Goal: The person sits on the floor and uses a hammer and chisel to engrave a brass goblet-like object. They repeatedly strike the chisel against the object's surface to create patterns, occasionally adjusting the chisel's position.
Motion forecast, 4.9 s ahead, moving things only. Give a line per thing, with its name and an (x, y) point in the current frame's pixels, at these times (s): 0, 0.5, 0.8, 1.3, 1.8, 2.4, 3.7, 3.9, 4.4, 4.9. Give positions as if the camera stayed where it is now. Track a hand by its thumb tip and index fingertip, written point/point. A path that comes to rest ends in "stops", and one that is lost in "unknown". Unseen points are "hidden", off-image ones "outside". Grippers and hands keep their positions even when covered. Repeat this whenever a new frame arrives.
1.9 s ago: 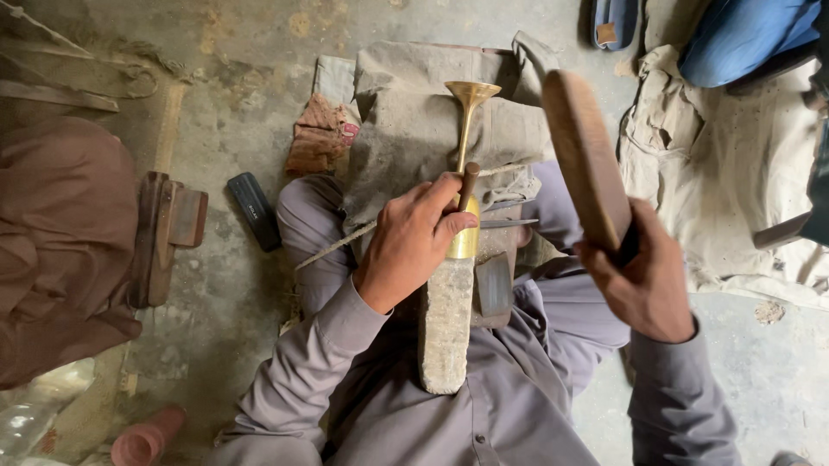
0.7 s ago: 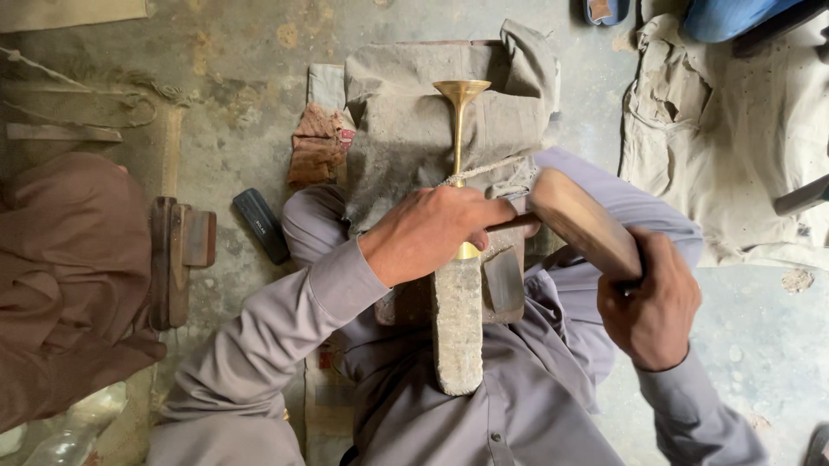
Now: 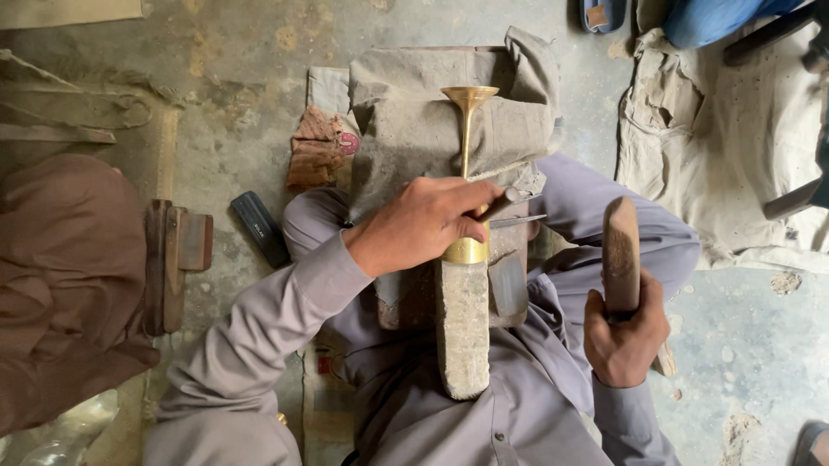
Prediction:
wooden mallet stick: (622, 261) (719, 242) (597, 216) (559, 143) (531, 137) (676, 236) (562, 151) (504, 131) (470, 128) (461, 140)
small metal chisel: (495, 207) (516, 229) (501, 218) (451, 200) (443, 200) (486, 216) (476, 204) (437, 199) (414, 209) (418, 210)
left hand: (488, 233)/(497, 198) (486, 236)/(517, 214) (492, 230)/(507, 207) (473, 221)/(454, 211) (464, 218)/(447, 209) (480, 236)/(486, 202) (474, 226)/(479, 199) (457, 221)/(444, 209) (442, 217)/(427, 214) (443, 218)/(430, 217)
right hand: (598, 295)/(627, 273) (615, 268)/(653, 240) (628, 232)/(639, 217) (607, 147)/(592, 124) (585, 142)/(571, 93) (672, 249)/(691, 219) (594, 165)/(588, 125) (558, 119)/(535, 97) (495, 92)/(482, 75) (498, 108)/(474, 84)

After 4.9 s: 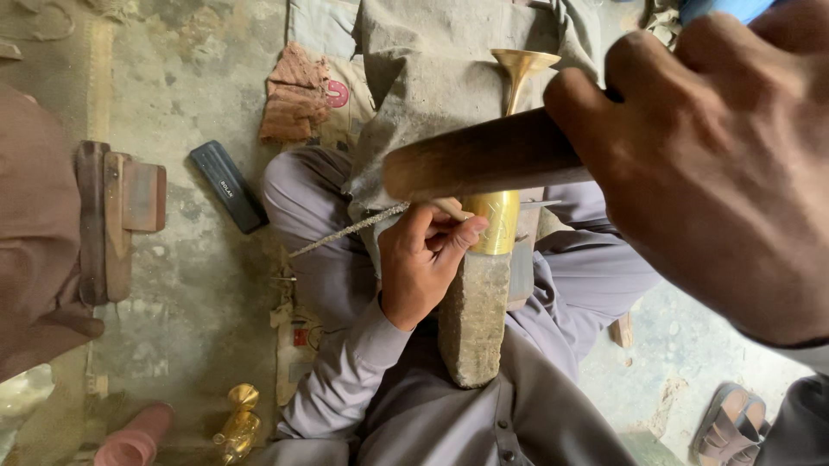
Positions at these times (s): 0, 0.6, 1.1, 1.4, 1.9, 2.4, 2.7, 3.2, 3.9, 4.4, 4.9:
wooden mallet stick: (544, 148) (625, 151) (652, 198) (628, 231) (695, 202) (796, 177) (689, 218) (703, 203) (702, 199) (739, 184) (709, 242)
small metal chisel: (451, 208) (468, 208) (506, 213) (464, 200) (556, 220) (565, 214) (564, 224) (564, 215) stops
left hand: (482, 223)/(462, 216) (495, 227)/(480, 201) (508, 233)/(508, 202) (491, 217)/(478, 198) (565, 245)/(570, 200) (571, 243)/(567, 210) (576, 243)/(574, 210) (571, 244)/(568, 210) (566, 243)/(565, 209) (570, 248)/(572, 210) (577, 241)/(570, 203)
right hand: (605, 117)/(578, 80) (686, 159)/(668, 103) (700, 225)/(716, 171) (679, 249)/(679, 202) (711, 250)/(734, 199) (721, 251)/(754, 194) (733, 237)/(744, 180) (733, 235)/(764, 171) (724, 236)/(756, 170) (725, 234)/(741, 189) (762, 259)/(778, 211)

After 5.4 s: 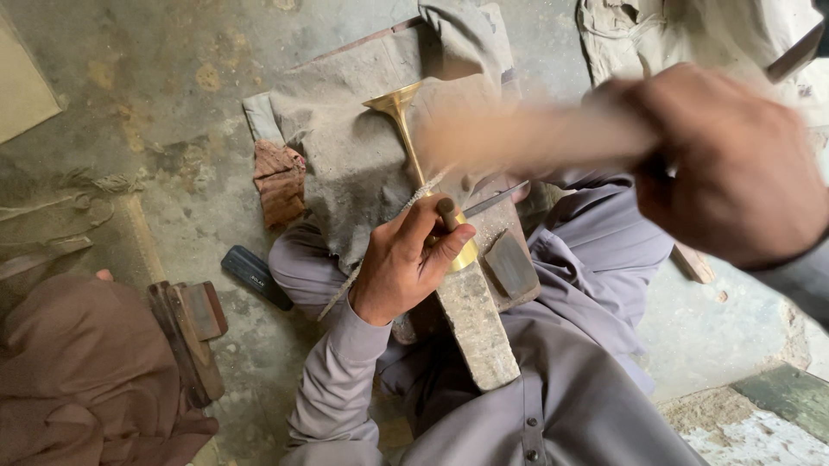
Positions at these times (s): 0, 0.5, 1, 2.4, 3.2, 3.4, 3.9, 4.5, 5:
wooden mallet stick: (576, 137) (662, 66) (608, 104) (679, 77) (567, 123) (567, 104) (577, 110) (563, 140) (575, 150)
left hand: (469, 229)/(451, 213) (471, 229)/(454, 210) (471, 229)/(456, 208) (465, 225)/(447, 197) (461, 225)/(448, 195) (462, 227)/(448, 192) (464, 231)/(452, 201) stops
right hand: (632, 153)/(615, 97) (619, 148)/(609, 88) (626, 152)/(617, 96) (624, 165)/(625, 82) (627, 118)/(607, 79) (633, 106)/(601, 69) (645, 108)/(616, 62) (601, 132)/(583, 83) (640, 159)/(616, 113)

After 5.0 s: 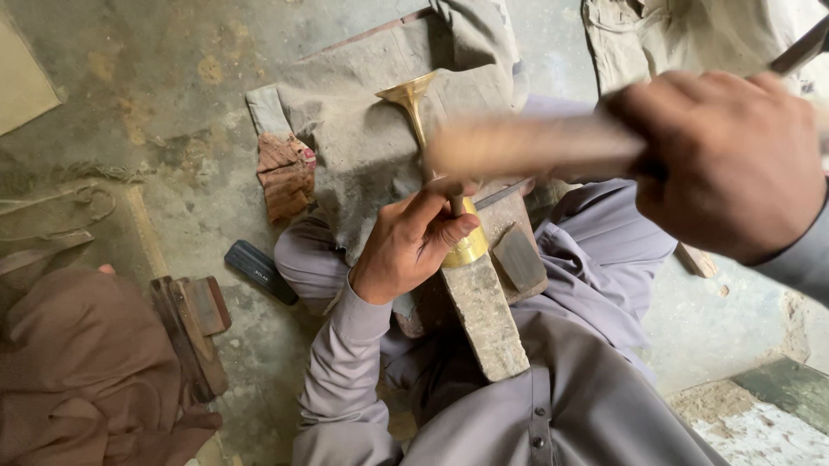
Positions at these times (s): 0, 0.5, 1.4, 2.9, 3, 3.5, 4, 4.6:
wooden mallet stick: (583, 145) (624, 81) (593, 93) (573, 118) (584, 127) (582, 142) (570, 135) (591, 132)
small metal chisel: (456, 203) (445, 202) (453, 201) (449, 202) (451, 204) (443, 206) (422, 207) (432, 241)
left hand: (475, 224)/(465, 193) (470, 219)/(450, 190) (475, 222)/(459, 196) (473, 222)/(460, 190) (472, 222)/(459, 189) (460, 219)/(450, 205) (430, 213)/(426, 190) (459, 252)/(442, 242)
right hand: (648, 153)/(623, 107) (655, 133)/(657, 56) (651, 123)/(633, 80) (637, 123)/(628, 85) (647, 122)/(634, 90) (622, 140)/(624, 88) (636, 142)/(623, 87) (628, 189)/(623, 117)

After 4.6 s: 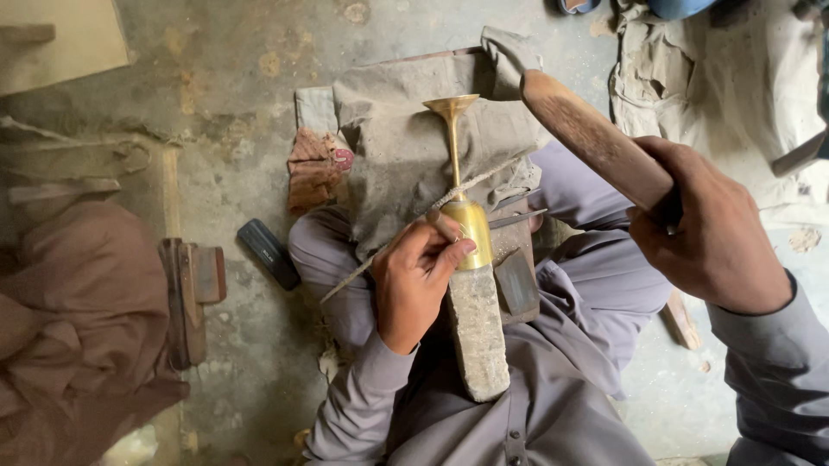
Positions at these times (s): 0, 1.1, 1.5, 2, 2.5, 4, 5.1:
wooden mallet stick: (611, 155) (568, 140) (560, 99) (601, 72) (589, 74) (580, 155) (577, 157)
small metal chisel: (446, 228) (456, 216) (454, 210) (454, 208) (457, 206) (461, 215) (466, 218)
left hand: (468, 243)/(454, 231) (479, 228)/(454, 224) (481, 227)/(453, 225) (480, 227)/(455, 221) (481, 228)/(456, 219) (480, 231)/(460, 209) (484, 235)/(465, 213)
right hand: (637, 214)/(643, 146) (640, 123)/(600, 77) (635, 131)/(608, 74) (633, 131)/(616, 63) (635, 132)/(611, 70) (642, 142)/(621, 98) (634, 149)/(615, 107)

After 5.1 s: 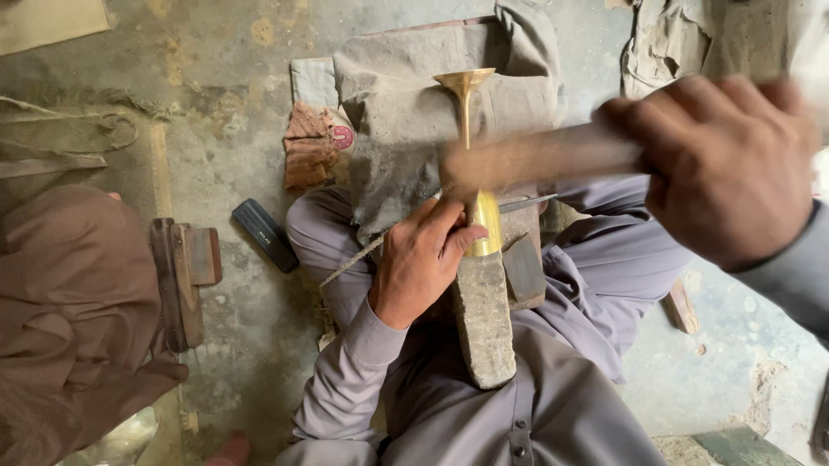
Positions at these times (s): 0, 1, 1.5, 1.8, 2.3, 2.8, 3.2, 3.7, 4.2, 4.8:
wooden mallet stick: (589, 150) (608, 122) (586, 63) (521, 90) (529, 144) (484, 102) (498, 130) (539, 146) (542, 138) (535, 148)
small metal chisel: (468, 210) (443, 192) (458, 194) (460, 194) (464, 206) (466, 193) (466, 197) (465, 205) stops
left hand: (486, 229)/(467, 204) (466, 217)/(449, 196) (478, 218)/(457, 200) (478, 218)/(456, 202) (481, 219)/(464, 198) (484, 219)/(462, 202) (483, 219)/(460, 204) (484, 220)/(458, 207) stops
right hand: (651, 144)/(635, 98) (634, 202)/(674, 163) (565, 156)/(570, 112) (569, 134)/(557, 98) (563, 123)/(568, 105) (579, 147)/(580, 108) (580, 141)/(573, 114) (564, 147)/(569, 109) (570, 149)/(573, 101) (574, 148)/(573, 114)

